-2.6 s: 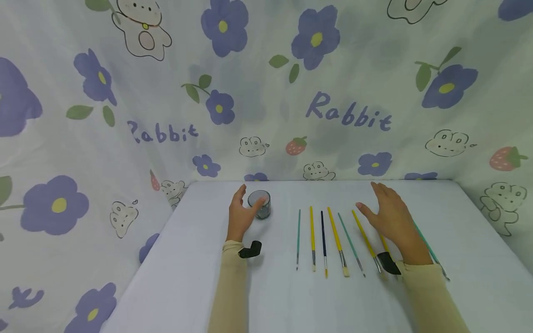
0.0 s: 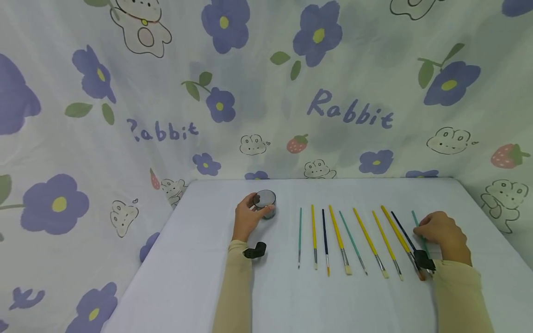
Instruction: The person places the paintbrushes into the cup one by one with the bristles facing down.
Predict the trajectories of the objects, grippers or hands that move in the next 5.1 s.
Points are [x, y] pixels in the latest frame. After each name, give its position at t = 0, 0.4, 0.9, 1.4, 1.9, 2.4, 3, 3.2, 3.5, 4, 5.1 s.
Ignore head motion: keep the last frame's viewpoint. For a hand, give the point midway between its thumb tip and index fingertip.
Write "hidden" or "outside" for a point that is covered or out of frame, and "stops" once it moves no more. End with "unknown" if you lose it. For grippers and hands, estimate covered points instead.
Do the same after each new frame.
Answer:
teal paintbrush: [425, 243] [425, 242] [422, 230] [410, 217] [383, 206] [355, 193] [329, 179] [320, 174] [304, 170] [282, 180] [273, 187]
right hand: [416, 233] [417, 234] [419, 221] [408, 204] [380, 196] [355, 183] [326, 172] [317, 167] [300, 164] [279, 170] [273, 183]

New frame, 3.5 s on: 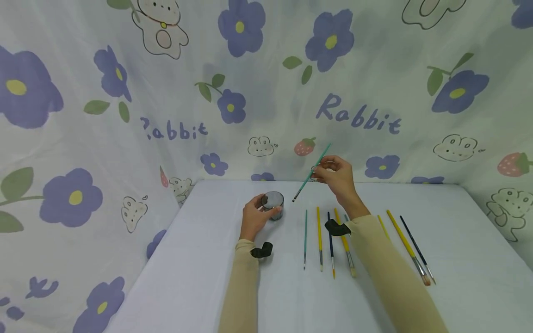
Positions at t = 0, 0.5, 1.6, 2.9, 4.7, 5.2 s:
teal paintbrush: [312, 172] [291, 181] [286, 188] stops
right hand: [309, 166] [287, 172] [281, 184] [387, 194] [409, 232] [414, 239]

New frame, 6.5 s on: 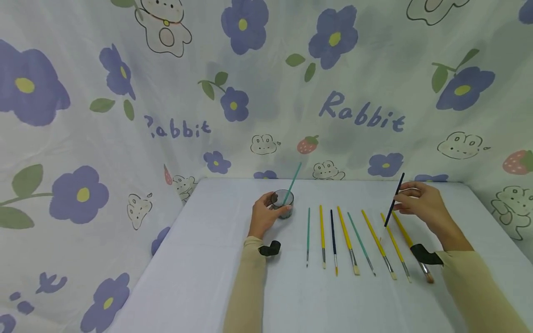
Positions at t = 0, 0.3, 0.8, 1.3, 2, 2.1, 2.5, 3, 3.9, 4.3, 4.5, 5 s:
dark navy paintbrush: [393, 204] [377, 196] [352, 186] [331, 180] [311, 174] [310, 175] [302, 182] [297, 186] stops
right hand: [390, 192] [377, 185] [354, 176] [332, 170] [311, 166] [310, 166] [301, 171] [294, 176] [302, 178] [332, 180] [348, 184] [375, 190]

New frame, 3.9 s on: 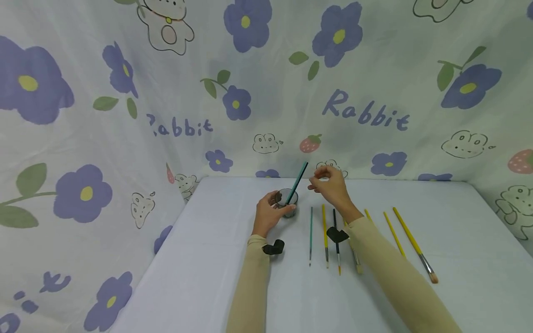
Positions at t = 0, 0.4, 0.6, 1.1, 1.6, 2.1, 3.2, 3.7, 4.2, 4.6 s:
thick yellow paintbrush with brown bristles: [415, 244] [415, 244] [415, 244] [415, 244] [415, 244] [415, 244] [415, 244] [418, 243] [417, 232] [411, 225]
right hand: [305, 177] [335, 179] [351, 183] [379, 189] [390, 195] [390, 205] [398, 229] [404, 235] [404, 223] [404, 212]

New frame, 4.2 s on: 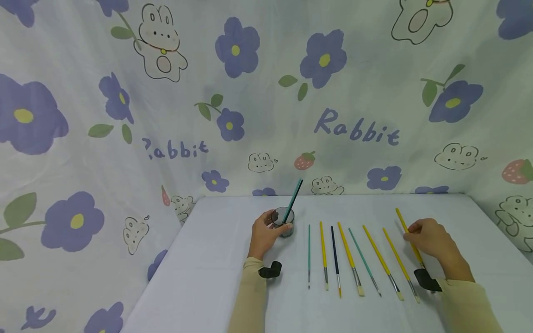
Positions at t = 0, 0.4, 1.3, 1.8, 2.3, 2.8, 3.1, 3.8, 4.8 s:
thick yellow paintbrush with brown bristles: [414, 246] [407, 240] [371, 209] [351, 197] [331, 189] [314, 187] [306, 191] [298, 198] [295, 199]
right hand: [402, 237] [402, 226] [370, 200] [349, 190] [328, 182] [310, 181] [302, 184] [293, 194] [295, 197]

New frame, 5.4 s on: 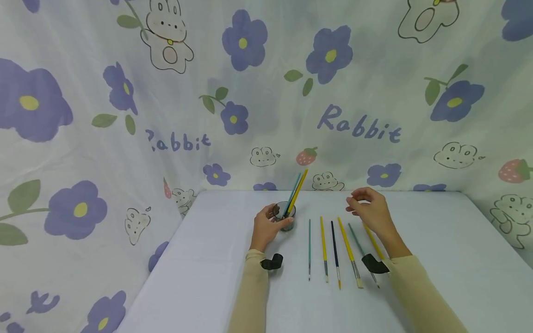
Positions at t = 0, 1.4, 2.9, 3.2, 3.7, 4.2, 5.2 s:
thin yellow paintbrush: [398, 247] [398, 247] [388, 237] [380, 233] [358, 218] [348, 196] [320, 184]
right hand: [342, 198] [384, 227] [385, 234] [380, 227] [370, 210] [361, 195] [331, 180]

